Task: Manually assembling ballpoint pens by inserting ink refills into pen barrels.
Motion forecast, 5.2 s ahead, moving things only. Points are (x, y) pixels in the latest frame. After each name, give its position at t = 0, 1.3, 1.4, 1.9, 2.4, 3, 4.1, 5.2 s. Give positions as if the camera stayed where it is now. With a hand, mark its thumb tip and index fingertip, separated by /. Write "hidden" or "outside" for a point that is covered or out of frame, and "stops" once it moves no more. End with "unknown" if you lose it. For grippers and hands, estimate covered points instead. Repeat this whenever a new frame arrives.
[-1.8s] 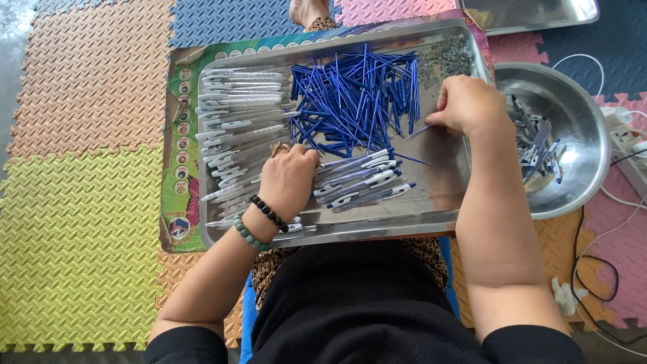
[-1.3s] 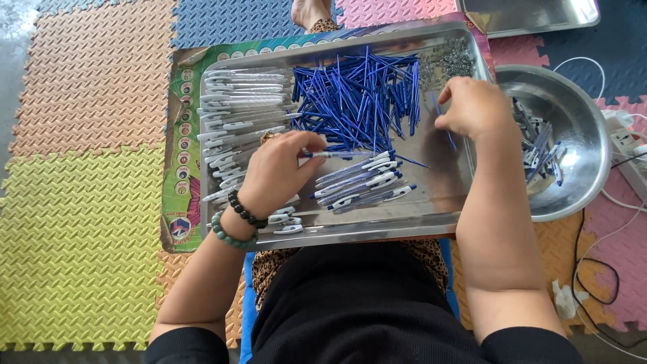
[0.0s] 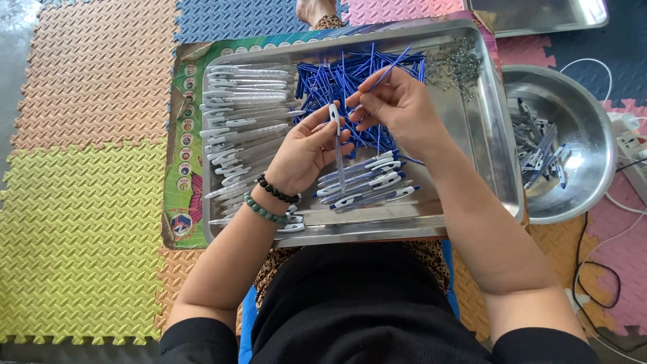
blue ink refill: (384, 77) (375, 105) (375, 108) (376, 113) (361, 140) (394, 99) (410, 96) (420, 80)
clear pen with white clip: (338, 145) (337, 132) (336, 132) (338, 132) (336, 131) (347, 145) (353, 155) (351, 166)
left hand: (331, 124)/(336, 105) (328, 121)/(331, 98) (327, 121)/(330, 97) (329, 121)/(329, 97) (328, 120)/(326, 98) (345, 134)/(350, 111) (351, 150)/(357, 119) (351, 152)/(358, 121)
right hand: (363, 100)/(365, 89) (342, 116)/(350, 110) (340, 119)/(349, 111) (337, 120)/(350, 115) (334, 124)/(340, 127) (356, 95)/(357, 103) (373, 90)/(370, 106) (391, 62)/(383, 73)

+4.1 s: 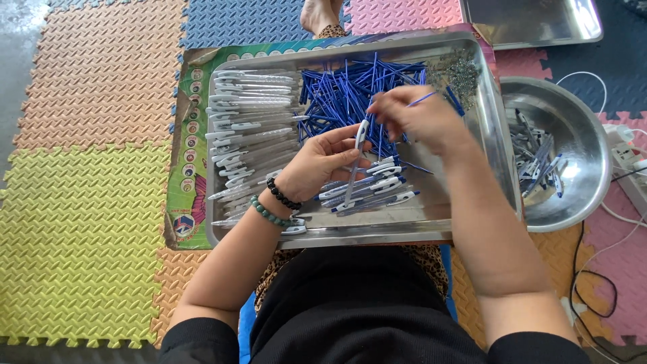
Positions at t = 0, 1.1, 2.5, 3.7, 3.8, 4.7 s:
blue ink refill: (414, 102) (424, 87) (490, 64) (413, 101) (411, 103) (432, 79)
clear pen with white clip: (357, 159) (355, 169) (332, 130) (259, 163) (246, 166) hidden
left hand: (356, 153)/(362, 124) (355, 156)/(363, 125) (327, 131)/(340, 123) (245, 174)/(246, 164) (238, 167)/(245, 156) (339, 175)/(347, 168)
right hand: (379, 96)/(375, 112) (397, 69)/(389, 80) (467, 53)/(459, 62) (389, 87)/(381, 92) (386, 89)/(380, 92) (400, 80)/(400, 72)

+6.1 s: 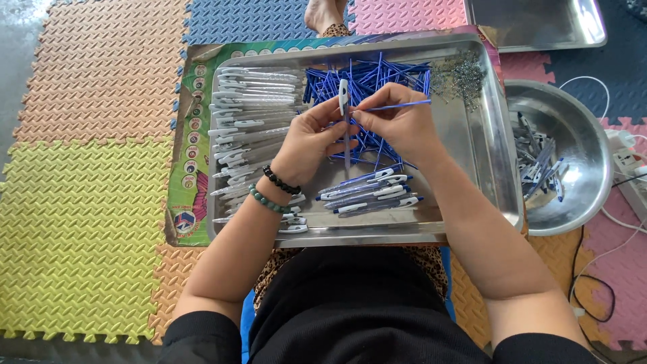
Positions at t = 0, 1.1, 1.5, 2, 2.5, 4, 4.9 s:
blue ink refill: (394, 106) (392, 111) (382, 127) (416, 99) (466, 81) hidden (426, 83)
clear pen with white clip: (346, 123) (350, 122) (349, 122) (365, 141) (367, 154) (346, 130) (330, 132)
left hand: (344, 125)/(342, 96) (350, 125)/(343, 95) (348, 123)/(344, 96) (364, 144)/(368, 115) (367, 156)/(379, 137) (343, 118)/(354, 114) (336, 114)/(350, 113)
right hand: (354, 118)/(362, 108) (353, 114)/(361, 108) (348, 116)/(349, 113) (375, 89)/(378, 100) (439, 55)/(427, 57) (370, 100)/(352, 104) (432, 67)/(454, 35)

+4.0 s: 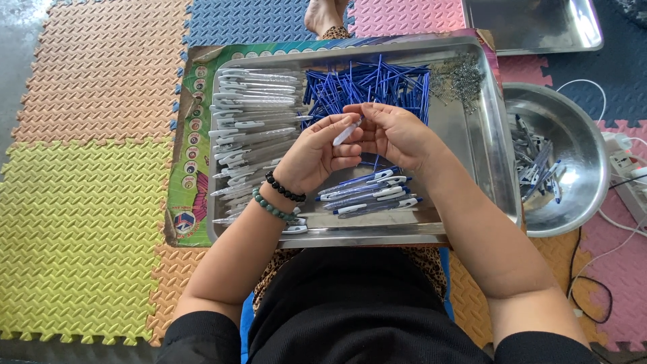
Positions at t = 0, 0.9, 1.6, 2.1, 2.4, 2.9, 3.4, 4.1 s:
blue ink refill: hidden (425, 86) (500, 46) (503, 46) (502, 43) (497, 43) (472, 61) (387, 119)
clear pen with white clip: (347, 132) (331, 133) (304, 118) (265, 172) hidden hidden hidden hidden
clear pen with white clip: (359, 181) (359, 181) (359, 181) (359, 181) (359, 181) (368, 174) (370, 144) (345, 132)
left hand: (343, 120)/(355, 117) (337, 116)/(350, 116) (295, 128)/(304, 111) (264, 173)/(271, 165) (336, 177)/(340, 175) (349, 179)/(352, 180) (354, 156)/(363, 151) (344, 129)/(340, 104)
right hand: (370, 103)/(353, 106) (432, 70)/(453, 39) (493, 43)/(496, 47) (501, 42)/(503, 43) (490, 43)/(498, 43) (476, 44)/(483, 45) (424, 68)/(435, 67) (350, 128)/(359, 121)

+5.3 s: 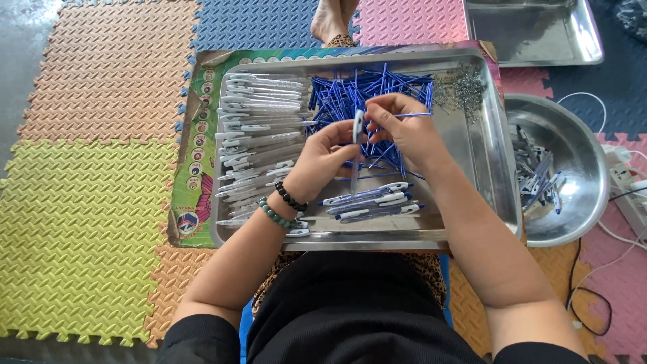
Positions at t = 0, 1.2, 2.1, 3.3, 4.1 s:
blue ink refill: (406, 115) (426, 102) (420, 117) hidden (423, 106)
clear pen with white clip: (357, 148) (360, 162) (364, 155) (364, 146) (347, 146)
left hand: (357, 146)/(357, 122) (366, 163)/(365, 119) (367, 153)/(367, 127) (358, 133)/(370, 126) (352, 128)/(361, 127)
right hand: (370, 105)/(369, 105) (391, 85)/(399, 91) (379, 113)/(375, 120) (385, 104)/(375, 105) (383, 98)/(377, 101)

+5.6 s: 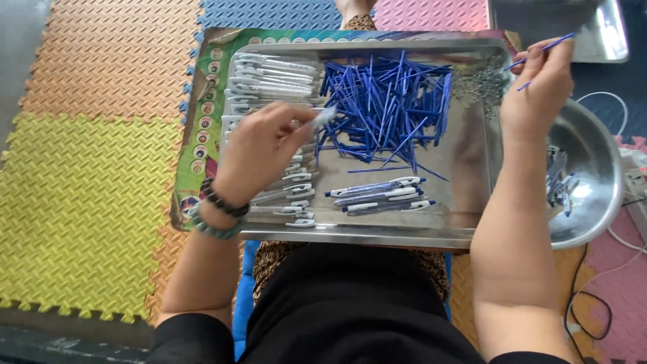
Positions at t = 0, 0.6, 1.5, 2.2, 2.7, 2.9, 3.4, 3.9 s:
blue ink refill: (526, 86) (451, 98) (464, 86) (439, 95) (416, 112) (415, 112) (401, 127) (441, 100)
clear pen with white clip: (376, 186) (376, 186) (401, 178) (365, 125) (372, 123) (372, 122) (370, 122) (378, 131)
left hand: (310, 129)/(315, 118) (318, 176)/(322, 162) (398, 183)/(394, 180) (368, 131)/(369, 92) (375, 129)/(370, 92) (374, 129)/(367, 92) (374, 127)/(364, 93) (381, 137)/(379, 101)
right hand: (537, 52)/(533, 50) (416, 85)/(422, 85) (429, 80)/(432, 69) (396, 95)/(404, 91) (377, 117)/(384, 111) (377, 118)/(384, 112) (372, 116)/(375, 114) (408, 89)/(404, 75)

